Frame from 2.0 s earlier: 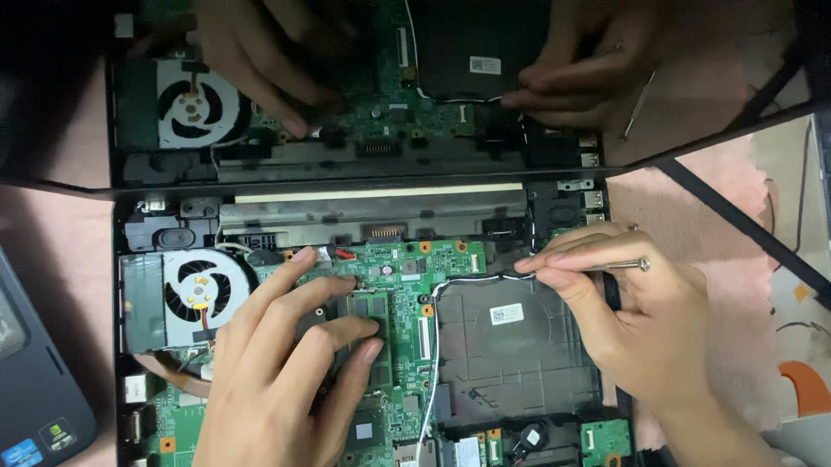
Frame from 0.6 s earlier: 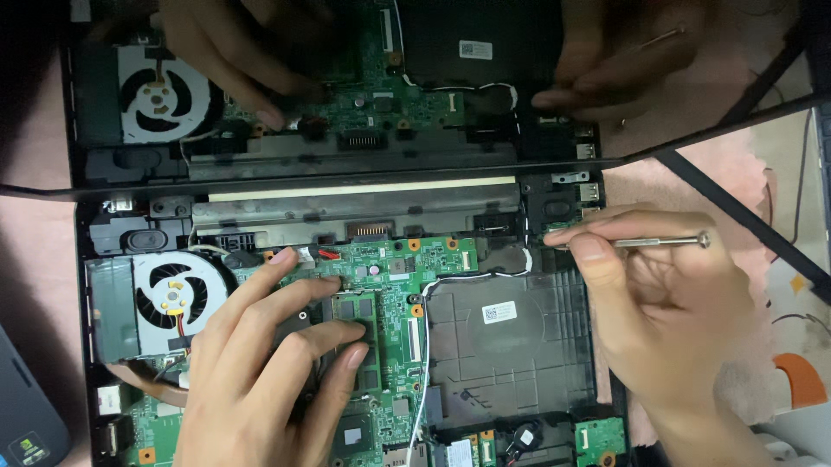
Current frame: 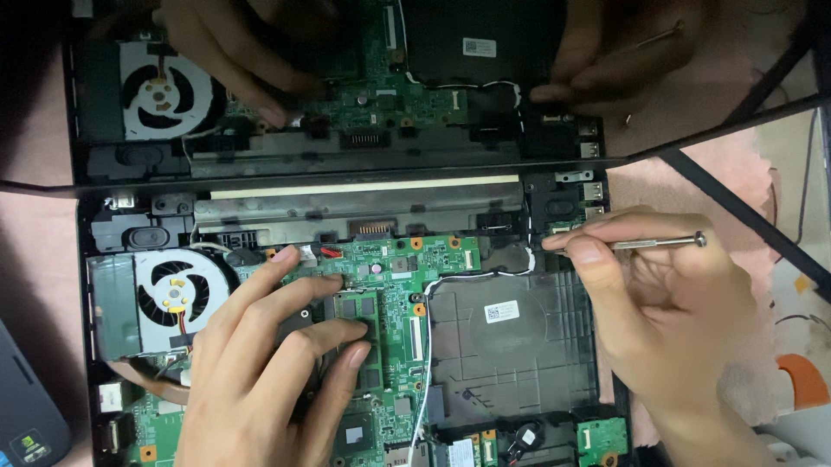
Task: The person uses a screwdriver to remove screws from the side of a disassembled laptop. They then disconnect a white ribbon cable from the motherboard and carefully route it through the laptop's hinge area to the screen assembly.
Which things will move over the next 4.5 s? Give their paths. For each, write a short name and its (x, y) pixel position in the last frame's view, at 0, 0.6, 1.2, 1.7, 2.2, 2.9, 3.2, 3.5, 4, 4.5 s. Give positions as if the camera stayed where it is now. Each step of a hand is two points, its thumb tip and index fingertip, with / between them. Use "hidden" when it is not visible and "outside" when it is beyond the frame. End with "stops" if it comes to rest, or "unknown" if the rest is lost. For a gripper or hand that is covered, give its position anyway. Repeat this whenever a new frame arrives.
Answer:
silver precision screwdriver: (639, 244) (638, 244) (638, 244) (638, 245) (663, 242) (656, 243) (653, 243) (654, 242) (643, 244) (631, 250)
right hand: (576, 232)/(600, 241) (580, 234)/(599, 242) (576, 235)/(600, 241) (575, 238)/(597, 241) (598, 227)/(604, 241) (595, 229)/(597, 248) (592, 229)/(600, 245) (591, 227)/(603, 244) (579, 229)/(602, 243) (569, 231)/(591, 239)

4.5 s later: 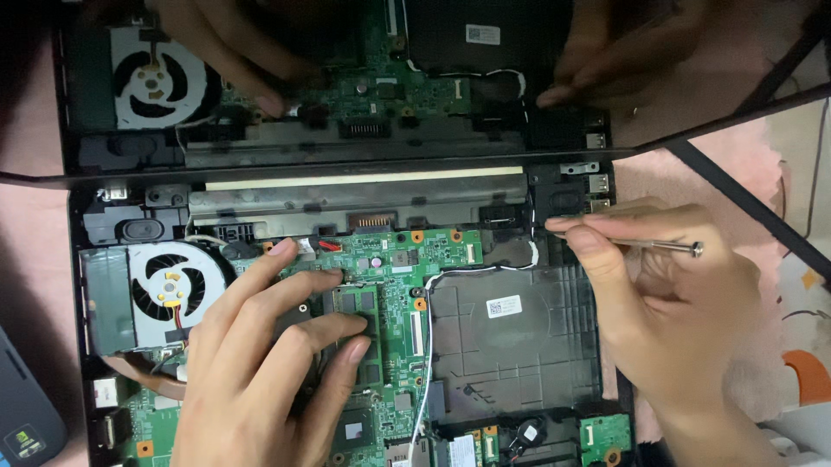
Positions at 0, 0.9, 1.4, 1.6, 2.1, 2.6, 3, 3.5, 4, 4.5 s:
silver precision screwdriver: (639, 243) (637, 241) (624, 253) (651, 241) (739, 210) (665, 251) (639, 251) (638, 250) (693, 236) (658, 236)
left hand: (358, 341)/(359, 331) (358, 340)/(356, 331) (357, 341)/(358, 330) (360, 342)/(358, 331) (311, 337)/(309, 329) outside outside/(5, 205) outside/(13, 132) outside/(39, 239) (224, 326)/(226, 325)
right hand: (575, 223)/(597, 231) (578, 222)/(592, 233) (561, 227)/(584, 238) (590, 221)/(609, 232) (719, 203)/(673, 223) (690, 224)/(623, 231) (656, 227)/(594, 244) (655, 230)/(593, 250) (708, 209)/(647, 221) (648, 210)/(618, 226)

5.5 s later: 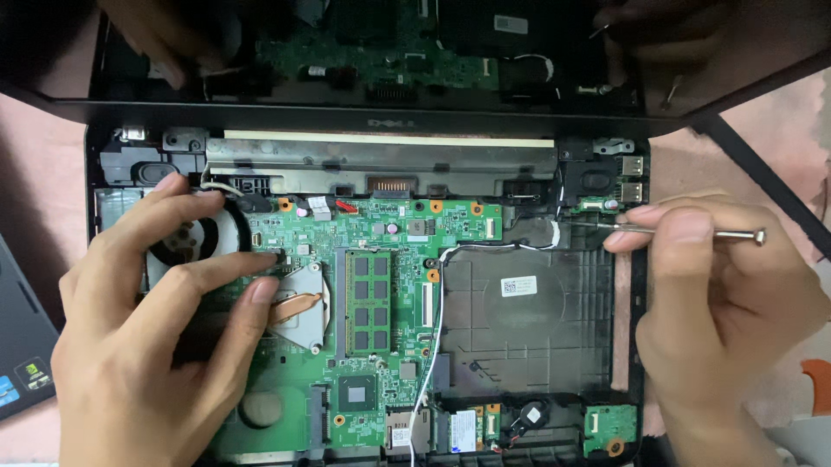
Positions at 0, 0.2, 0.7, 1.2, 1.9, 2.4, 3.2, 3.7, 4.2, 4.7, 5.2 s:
silver precision screwdriver: (675, 231) (677, 230) (649, 230) (646, 229) (652, 227) (650, 228) (674, 230) (652, 233) (797, 224) (570, 284) (550, 286)
right hand: (690, 204)/(651, 231) (686, 202)/(648, 226) (644, 201)/(617, 227) (642, 199)/(612, 217) (654, 196)/(624, 223) (634, 195)/(612, 221) (659, 194)/(619, 214) (634, 199)/(602, 232) (780, 204)/(689, 255) (573, 270)/(560, 230) (571, 263)/(549, 233)

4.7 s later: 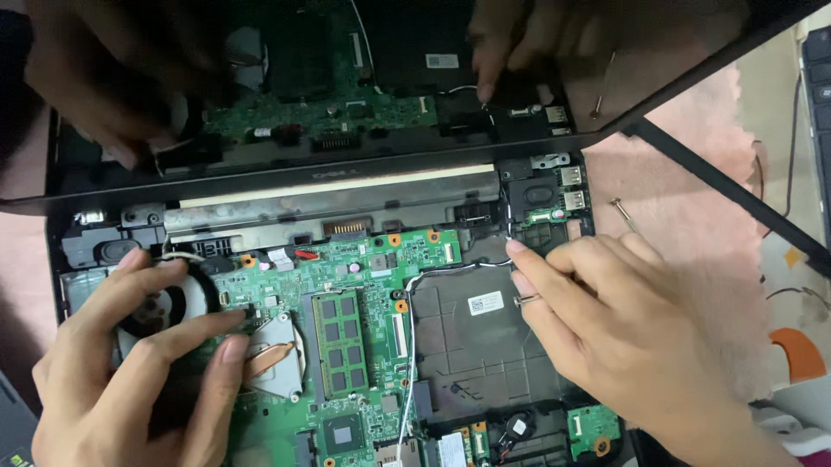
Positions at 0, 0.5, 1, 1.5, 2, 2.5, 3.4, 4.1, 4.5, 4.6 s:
silver precision screwdriver: (532, 298) (515, 303) (495, 304) (511, 312) (510, 312) (504, 311) (514, 320) stops
left hand: (230, 323)/(233, 320) (232, 327)/(230, 318) (227, 325)/(229, 322) (227, 330)/(233, 326) (228, 333)/(231, 322) (230, 332)/(230, 322) (231, 331)/(233, 325) (224, 332)/(228, 330) (224, 341)/(227, 328) (227, 340)/(228, 328)
right hand: (535, 284)/(514, 250) (532, 278)/(505, 253) (547, 293)/(507, 245) (532, 300)/(501, 252) (537, 298)/(503, 250) (545, 298)/(501, 248) (527, 303)/(501, 259) (510, 297)/(497, 262) stops

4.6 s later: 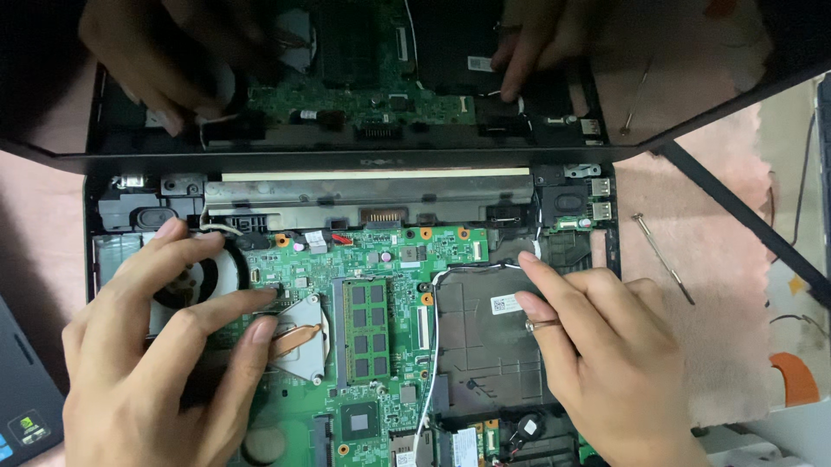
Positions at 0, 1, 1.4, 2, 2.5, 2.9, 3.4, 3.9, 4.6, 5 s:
silver precision screwdriver: (544, 323) (545, 323) (545, 324) (544, 324) (545, 324) (545, 324) (610, 233) (592, 213) (733, 256) hidden
right hand: (533, 295)/(527, 260) (530, 298)/(527, 260) (528, 298)/(526, 259) (529, 298)/(523, 259) (529, 299)/(525, 258) (529, 298)/(527, 260) (604, 218)/(593, 177) (585, 217)/(578, 189) (711, 237)/(710, 218) (706, 236)/(707, 226)

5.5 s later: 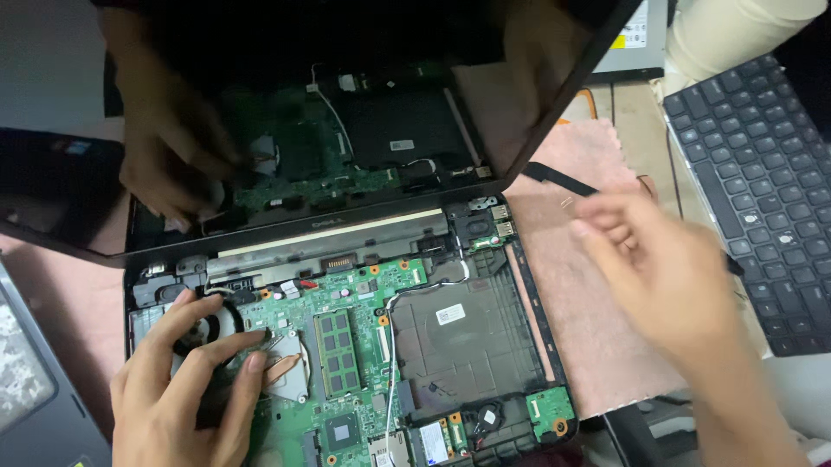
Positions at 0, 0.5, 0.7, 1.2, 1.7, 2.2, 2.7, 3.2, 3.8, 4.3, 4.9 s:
silver precision screwdriver: (578, 211) (513, 218) (509, 215) (509, 216) (503, 217) (495, 227) (498, 224) (503, 224) (501, 215) (506, 216) (534, 209)
thin white and black cable: (390, 302) (390, 302) (390, 302) (390, 302) (390, 302) (390, 302) (390, 302) (390, 302) (390, 302) (465, 270) (389, 388)
left hand: (252, 354)/(261, 341) (255, 358)/(259, 342) (254, 355)/(258, 340) (253, 355)/(259, 340) (257, 356)/(259, 340) (273, 353)/(270, 349) (440, 324)/(424, 325) (474, 310)/(457, 310) (464, 293)/(458, 292) (455, 272)/(456, 266) (474, 244)/(472, 245)
right hand: (583, 233)/(582, 214) (493, 220)/(495, 217) (489, 215)/(497, 214) (488, 217)/(500, 213) (486, 216)/(480, 223) (477, 226)/(490, 199) (476, 238)/(494, 194) (470, 236)/(482, 195) (488, 214)/(499, 186) (493, 217)/(496, 174) (546, 204)/(545, 159)

